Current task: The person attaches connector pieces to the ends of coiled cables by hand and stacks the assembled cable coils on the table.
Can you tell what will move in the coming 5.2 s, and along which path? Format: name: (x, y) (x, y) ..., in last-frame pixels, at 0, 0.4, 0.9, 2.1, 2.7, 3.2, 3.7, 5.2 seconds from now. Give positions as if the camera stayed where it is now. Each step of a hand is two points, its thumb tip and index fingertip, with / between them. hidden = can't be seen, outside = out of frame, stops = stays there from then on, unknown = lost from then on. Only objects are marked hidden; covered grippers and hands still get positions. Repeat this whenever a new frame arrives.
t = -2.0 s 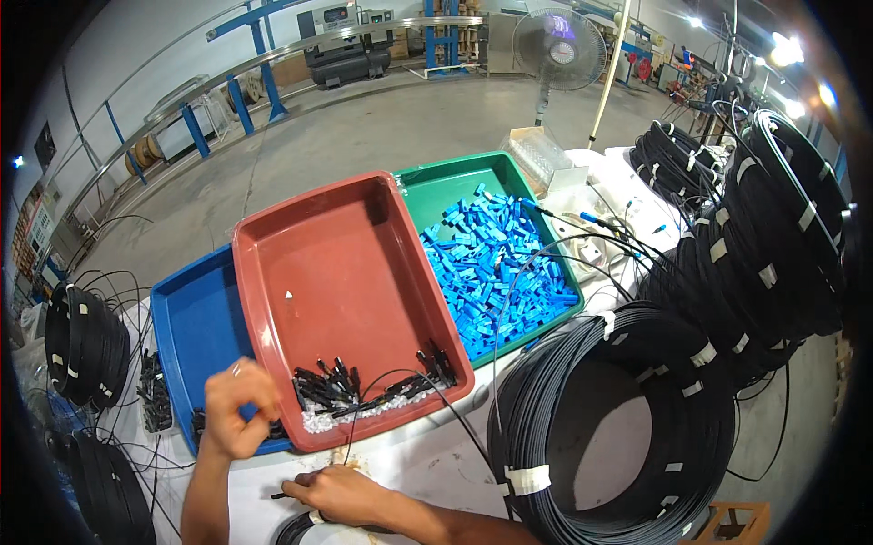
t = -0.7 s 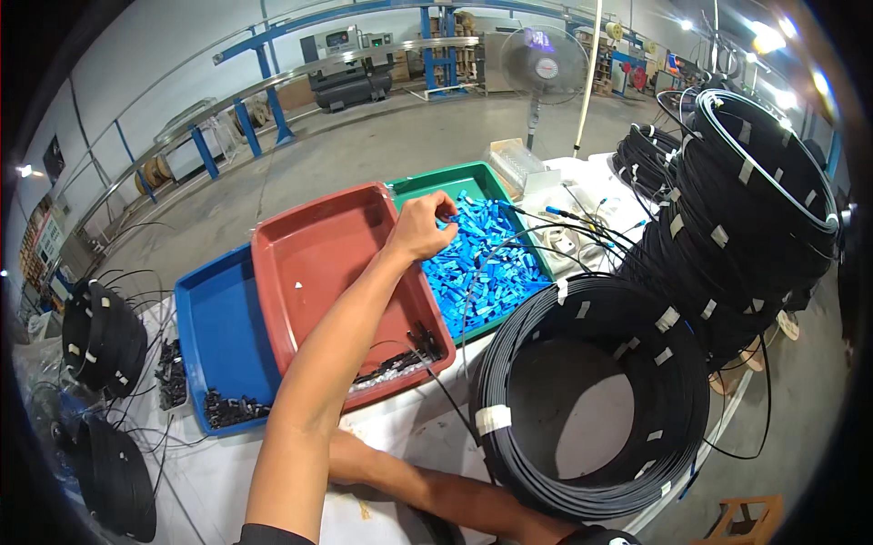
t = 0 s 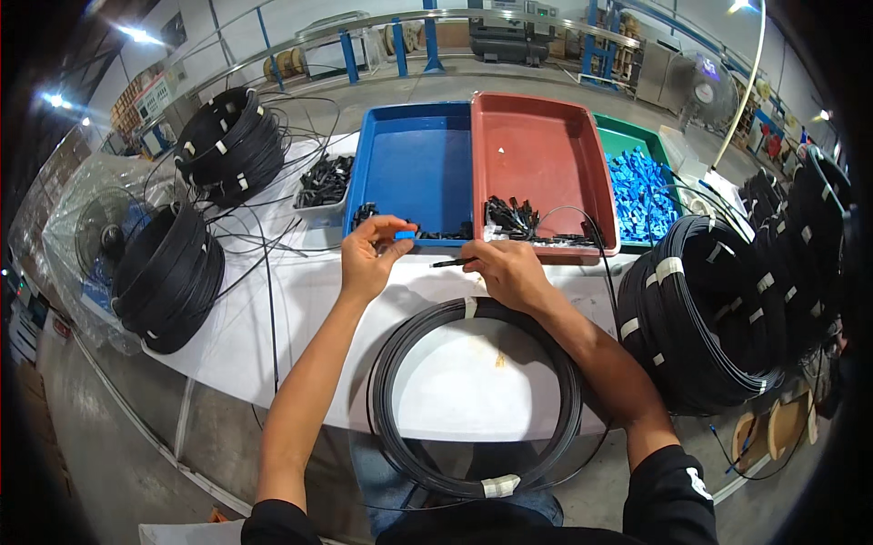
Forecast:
black cable coil with white tape: (475, 398) (479, 400) (479, 401) (477, 400) (475, 399) (473, 401) (476, 399) (437, 443)
small blue connector housing: (405, 236) (421, 259) (423, 270) (424, 272) (439, 278) (441, 279) (444, 272) (414, 215)
left hand: (412, 243)/(405, 228) (425, 263)/(420, 249) (430, 276)/(419, 249) (430, 281)/(414, 246) (438, 283)/(434, 248) (439, 276)/(430, 260) (318, 246)/(316, 213) (218, 457)/(199, 423)
right hand: (471, 266)/(466, 256) (486, 275)/(458, 265) (488, 291)/(448, 275) (478, 276)/(481, 258) (472, 279)/(474, 259) (476, 286)/(471, 264) (471, 267)/(467, 258) (514, 277)/(506, 240)

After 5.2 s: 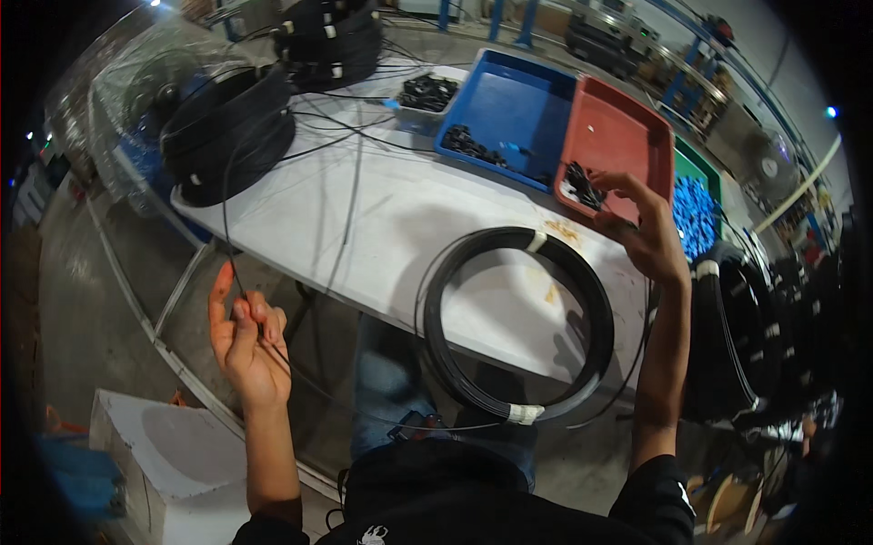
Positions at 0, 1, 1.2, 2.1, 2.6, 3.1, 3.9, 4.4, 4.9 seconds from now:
black cable coil with white tape: (517, 324) (524, 321) (523, 322) (515, 322) (517, 322) (518, 324) (590, 288) (706, 338) (696, 333)
small blue connector housing: (511, 146) (511, 146) (511, 146) (642, 254) (653, 261) (649, 269) hidden hidden hidden
left hand: (240, 301)/(231, 261) (365, 236)/(363, 213) (437, 247)/(429, 222) (448, 273)/(463, 230) (449, 269)/(455, 213) (448, 264)/(440, 187) (501, 218)/(474, 183) (599, 284)/(543, 171) (603, 233)/(567, 151)
right hand: (595, 220)/(597, 187) (388, 393)/(401, 290) (393, 394)/(410, 292) (512, 169)/(504, 161) (479, 248)/(467, 219) (473, 251)/(460, 211) (577, 129)/(615, 81) (770, 234)/(796, 192) (774, 259)/(814, 224)

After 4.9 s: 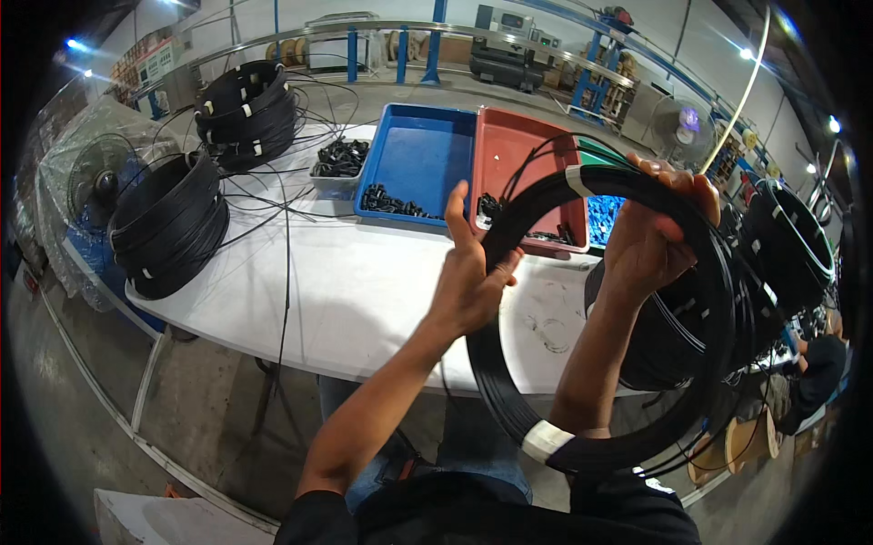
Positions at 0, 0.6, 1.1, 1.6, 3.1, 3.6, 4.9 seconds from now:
black cable coil with white tape: (600, 319) (529, 279) (664, 241) (692, 295) (689, 277) stops
left hand: (511, 256)/(463, 193) (503, 198)/(538, 167) (672, 182)/(689, 160) (703, 268)/(725, 239) (669, 329)/(678, 298) (675, 303)/(682, 273) (660, 285)/(664, 264)
right hand: (666, 231)/(704, 184) (728, 303)/(746, 261) (717, 302)/(762, 273) (733, 319)/(755, 315) (740, 313)/(745, 303) (764, 368)/(764, 362) (709, 351)/(721, 329)

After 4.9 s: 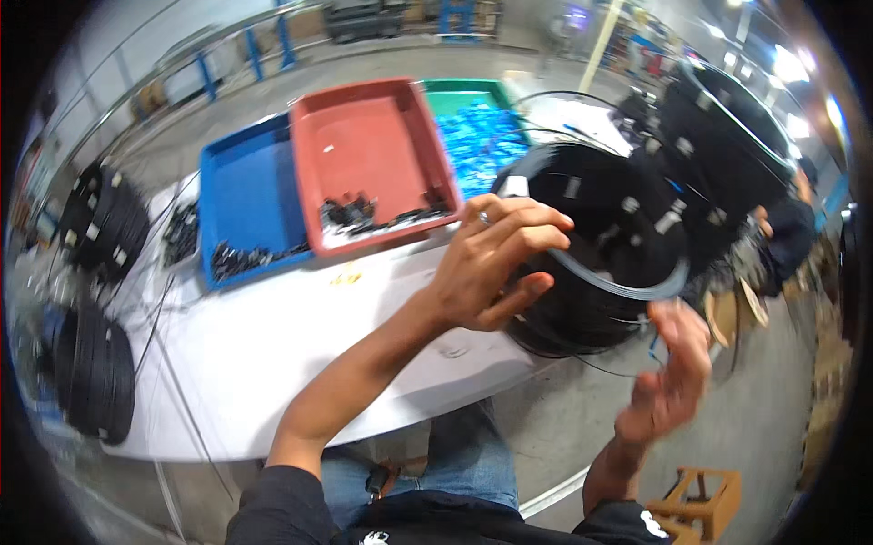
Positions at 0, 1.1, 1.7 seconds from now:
left hand: (551, 277)/(553, 241) (169, 513)/(137, 490) (63, 318)/(64, 316)
right hand: (633, 382)/(657, 325) (257, 405)/(239, 396) (126, 232)/(139, 222)

